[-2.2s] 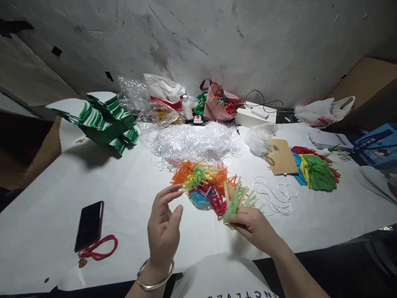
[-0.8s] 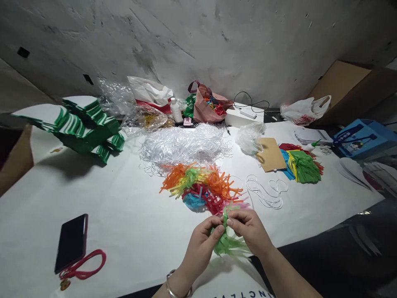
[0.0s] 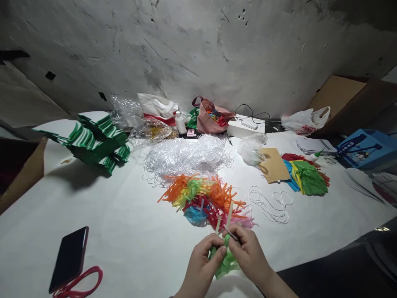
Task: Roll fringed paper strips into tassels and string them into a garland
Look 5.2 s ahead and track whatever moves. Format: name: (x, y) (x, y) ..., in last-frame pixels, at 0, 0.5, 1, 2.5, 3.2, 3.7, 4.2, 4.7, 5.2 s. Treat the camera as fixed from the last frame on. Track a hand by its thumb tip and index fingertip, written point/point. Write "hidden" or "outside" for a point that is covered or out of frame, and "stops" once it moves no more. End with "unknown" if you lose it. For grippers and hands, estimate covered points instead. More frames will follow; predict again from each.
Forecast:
light green paper tassel: (226, 257) (228, 252) (226, 248) (272, 205) stops
yellow paper tassel: (200, 188) (200, 188) (200, 188) (200, 187) (204, 187) (216, 204) (219, 221) stops
white string with threading needle: (269, 205) (271, 204) (270, 204) (265, 199) (258, 194) (265, 197) (269, 206) stops
left hand: (226, 248)/(226, 254) (220, 243)/(219, 247) (224, 244)/(223, 246) (191, 187)/(191, 187) (196, 199)/(197, 202) (208, 228)/(211, 233) (206, 234)/(213, 221) (210, 229)/(213, 225) (201, 235)/(200, 223)
right hand: (226, 238)/(224, 238) (234, 237)/(230, 247) (228, 236)/(225, 240) (203, 194)/(202, 193) (213, 212)/(210, 214) (232, 225)/(227, 220) (226, 198)/(226, 201) (227, 245)/(226, 234) (232, 239)/(226, 236)

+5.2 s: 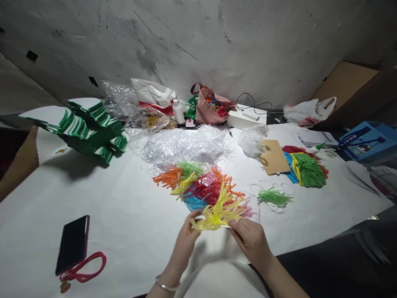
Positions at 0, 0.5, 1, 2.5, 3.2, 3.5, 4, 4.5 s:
yellow paper tassel: (218, 214) (224, 225) (228, 236) (227, 227) (226, 227) (226, 228) (227, 227) (232, 228)
left hand: (200, 225)/(199, 213) (224, 232)/(230, 238) (223, 230)/(228, 235) (217, 226)/(216, 222) (217, 228)/(217, 226) (218, 231)/(218, 228) (219, 231)/(219, 229) (224, 226)/(224, 223)
right hand: (231, 229)/(225, 226) (235, 228)/(229, 220) (227, 224)/(223, 224) (229, 225)/(233, 240) (226, 227)/(228, 240) (226, 228)/(228, 241) (227, 225)/(230, 239) (226, 228)/(225, 233)

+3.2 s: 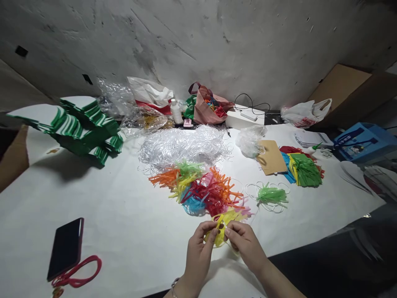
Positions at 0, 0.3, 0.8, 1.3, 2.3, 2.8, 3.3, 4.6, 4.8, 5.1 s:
yellow paper tassel: (225, 228) (224, 228) (226, 228) (232, 228) (267, 210) (273, 205) stops
pink paper tassel: (207, 179) (207, 179) (207, 179) (207, 179) (207, 179) (207, 179) (206, 173) (207, 199) (210, 202) (214, 201)
white string with threading needle: (261, 199) (260, 199) (259, 200) (261, 203) (234, 209) (232, 207) (234, 207) (242, 197) (241, 203) (240, 204)
left hand: (216, 229)/(216, 226) (217, 231)/(217, 229) (218, 232)/(218, 230) (223, 227)/(223, 224) (209, 210)/(210, 216) (212, 207)/(215, 210) (211, 174)/(211, 173) (199, 210)/(198, 207) (202, 212)/(201, 206) (198, 214)/(197, 208)
right hand: (225, 228)/(227, 241) (225, 229)/(227, 242) (226, 226)/(229, 239) (225, 228)/(224, 234) (266, 210)/(265, 212) (227, 211)/(224, 219) (222, 211)/(221, 220) (222, 208)/(222, 210) (218, 212)/(217, 216) (222, 209)/(222, 214)

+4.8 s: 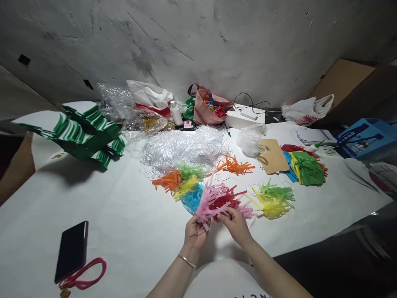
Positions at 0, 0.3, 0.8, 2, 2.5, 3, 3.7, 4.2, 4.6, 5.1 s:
pink paper tassel: (211, 204) (215, 202) (219, 204) (223, 210) (228, 220) (230, 238) (231, 240) (232, 242) (232, 239) (229, 239)
white string with threading needle: (242, 204) (241, 205) (240, 208) (238, 211) (251, 206) (239, 217) (240, 218) (240, 218) (239, 220) (241, 221)
left hand: (203, 213)/(202, 207) (200, 215)/(198, 210) (202, 209)/(206, 202) (207, 216)/(203, 205) (218, 218)/(216, 216) (222, 226)/(223, 223) (223, 227)/(224, 224) (225, 229)/(225, 226) (227, 231)/(226, 229) (227, 233)/(230, 232)
right hand: (219, 214)/(218, 217) (224, 211)/(223, 216) (232, 218)/(230, 222) (232, 214)/(230, 219) (240, 211)/(238, 207) (222, 222)/(218, 221) (226, 222)/(220, 225) (227, 223)/(220, 224) (229, 225)/(222, 224) (230, 231)/(226, 229)

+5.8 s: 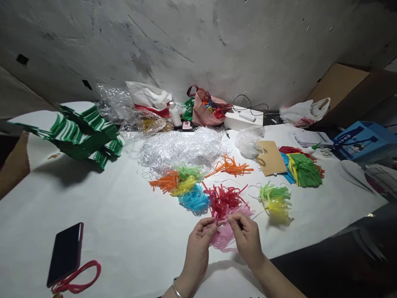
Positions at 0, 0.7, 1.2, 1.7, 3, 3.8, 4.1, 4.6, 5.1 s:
pink paper tassel: (224, 233) (220, 229) (229, 223) (239, 213) (271, 210) stops
red paper tassel: (223, 204) (223, 204) (223, 204) (223, 204) (223, 204) (222, 203) (221, 212) (230, 212) (233, 217)
white string with threading needle: (231, 220) (228, 219) (240, 220) (230, 219) (229, 216) (235, 222) (249, 219) (263, 200) (234, 214)
pink paper tassel: (243, 212) (243, 212) (243, 212) (243, 212) (243, 212) (243, 212) (235, 199) (254, 204) (263, 200)
red paper tassel: (231, 196) (231, 196) (231, 196) (231, 196) (231, 196) (231, 196) (229, 190) (235, 182) (235, 182)
left hand: (216, 224)/(214, 220) (221, 226)/(219, 225) (218, 221)/(218, 225) (210, 219)/(210, 221) (220, 218)/(220, 219) (218, 217)/(217, 220) (213, 214)/(216, 213) (215, 223)/(220, 225) (225, 228)/(223, 217)
right hand: (230, 219)/(227, 223) (219, 220)/(217, 214) (226, 222)/(224, 226) (247, 220)/(245, 224) (232, 219)/(229, 223) (217, 207)/(216, 203) (225, 219)/(223, 223) (259, 205)/(258, 201) (226, 221)/(226, 225)

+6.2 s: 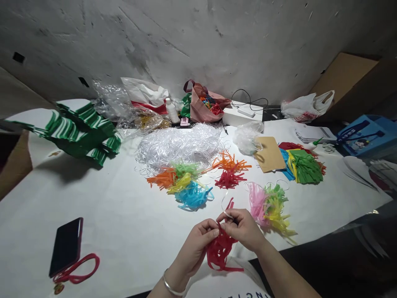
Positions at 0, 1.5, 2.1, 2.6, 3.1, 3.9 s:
red paper tassel: (221, 247) (223, 251) (222, 239) (215, 241) (222, 241) (219, 239)
white string with threading needle: (227, 212) (225, 212) (231, 206) (225, 234) (224, 223) (223, 228)
left hand: (221, 230)/(216, 234) (218, 226)/(218, 228) (214, 221)/(215, 227) (209, 223)/(212, 225) (218, 232)/(220, 238) (215, 225)/(217, 230)
right hand: (222, 227)/(217, 226) (222, 226)/(222, 226) (229, 214)/(225, 220) (222, 235)/(225, 244) (221, 217)/(223, 225) (222, 232)/(224, 240)

